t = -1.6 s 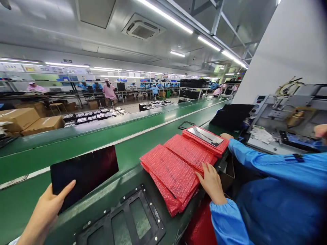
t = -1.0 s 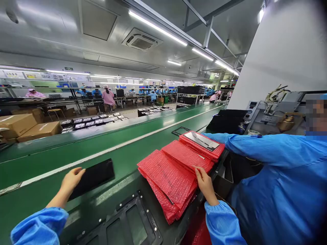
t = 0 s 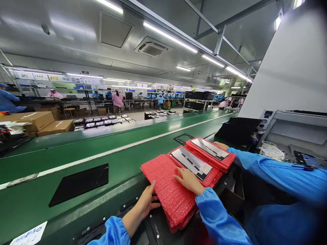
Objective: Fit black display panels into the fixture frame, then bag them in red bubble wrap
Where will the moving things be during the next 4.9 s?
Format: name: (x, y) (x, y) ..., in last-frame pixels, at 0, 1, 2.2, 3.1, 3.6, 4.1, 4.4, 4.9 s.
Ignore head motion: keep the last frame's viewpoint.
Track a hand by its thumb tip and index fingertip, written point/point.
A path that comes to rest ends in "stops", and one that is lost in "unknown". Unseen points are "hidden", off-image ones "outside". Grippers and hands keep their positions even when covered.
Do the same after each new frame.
red bubble wrap bags: (168, 187) (160, 193) (104, 235) hidden hidden hidden hidden hidden
black display panel: hidden (178, 173) (178, 173) (135, 205) outside (107, 244) outside (112, 228)
left hand: (155, 179)/(160, 185) (153, 189)/(156, 186) (88, 235)/(99, 233) outside outside/(41, 234) (72, 241)/outside (62, 232)/(70, 228) outside
right hand: (175, 175)/(175, 168) (166, 184)/(168, 177) (134, 225)/(129, 207) (139, 207)/(143, 190) outside unknown

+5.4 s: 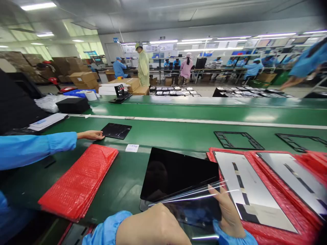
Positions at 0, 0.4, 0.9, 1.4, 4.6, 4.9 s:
black display panel: (180, 180) (178, 177) (171, 184) (175, 177) (180, 190) (176, 189)
left hand: outside (186, 244)/outside (165, 140)/(173, 136) (145, 133)/(151, 130) (151, 168)/(162, 169) (155, 178)/(154, 169)
right hand: (208, 184)/(205, 177) (206, 183)/(203, 179) (194, 184)/(188, 177) (198, 180)/(194, 171) (204, 189)/(200, 181) unknown

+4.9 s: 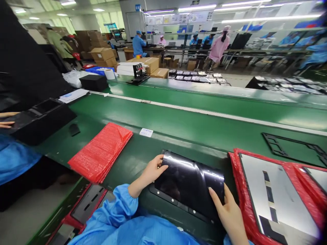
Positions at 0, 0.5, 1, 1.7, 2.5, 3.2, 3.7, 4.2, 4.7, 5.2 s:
black display panel: (189, 182) (184, 181) (186, 180) (194, 176) (209, 180) (221, 195) (225, 181) (234, 182) hidden (182, 122)
left hand: (167, 166)/(167, 157) (166, 168)/(165, 160) (165, 169)/(165, 159) (164, 167)/(165, 161) (167, 184)/(165, 162) (165, 166)/(166, 158) (154, 155)/(154, 147) (154, 156)/(156, 147) (171, 176)/(181, 173) (169, 118)/(167, 117)

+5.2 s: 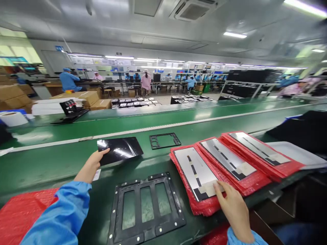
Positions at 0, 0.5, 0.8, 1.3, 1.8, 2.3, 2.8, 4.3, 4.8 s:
black display panel: (120, 150) (118, 150) (90, 156) stops
black display panel: (197, 171) (195, 171) (197, 169) (194, 176) (144, 187) (149, 182) (151, 183) (166, 179) (147, 203)
thin black plastic frame: (165, 140) (165, 140) (165, 140) (165, 140) (165, 140) (165, 140) (143, 145) (114, 209) hidden
left hand: (113, 149)/(111, 149) (121, 148)/(118, 147) (136, 180)/(137, 175) (135, 187)/(138, 174) (123, 173)/(124, 181) (131, 148)/(132, 152) (134, 142)/(130, 141) (116, 197)/(124, 190) (119, 200)/(119, 190)
right hand: (215, 186)/(216, 183) (208, 180)/(218, 181) (216, 173)/(220, 174) (217, 173)/(214, 170) (179, 181)/(162, 201) (168, 179)/(165, 171) (171, 179)/(167, 171) (180, 205)/(183, 185) (165, 196)/(171, 181)

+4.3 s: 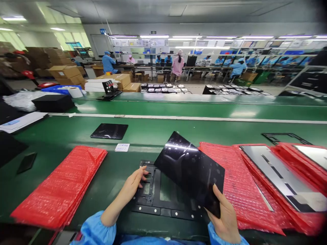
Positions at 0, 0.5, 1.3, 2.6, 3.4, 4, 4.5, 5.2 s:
black display panel: (190, 171) (164, 185) (164, 187) (164, 184) (162, 184) (164, 184) (162, 185) (165, 186)
left hand: (142, 171)/(148, 168) (144, 174)/(144, 166) (145, 181)/(144, 174) (143, 179)/(143, 173) (149, 189)/(144, 170) (145, 182)/(140, 169) (141, 174)/(145, 167) (135, 175)/(138, 168)
right hand: (203, 201)/(209, 184) (186, 187)/(194, 175) (185, 189)/(193, 176) (184, 188)/(184, 176) (174, 185)/(177, 167) (162, 172)/(160, 167) (186, 173)/(187, 164) (197, 185)/(193, 171)

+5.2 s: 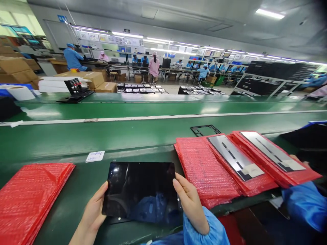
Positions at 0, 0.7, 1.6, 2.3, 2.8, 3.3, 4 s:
black display panel: (142, 191) (148, 183) (138, 134) (124, 136) stops
red bubble wrap bags: (207, 170) (207, 170) (198, 168) (195, 170) (173, 176) outside outside
black display panel: hidden hidden hidden (209, 151) (209, 151) (163, 166) (158, 177)
left hand: (111, 186)/(114, 178) (121, 204)/(125, 194) (130, 125)/(126, 123) (188, 163)/(191, 163) (161, 166)/(163, 160) (18, 184)/(16, 175) (73, 183)/(52, 176)
right hand: (173, 181)/(169, 168) (185, 175)/(183, 164) (223, 186)/(225, 180) (205, 174)/(210, 160) (192, 178)/(185, 164) (175, 173)/(175, 161) (173, 173)/(169, 165)

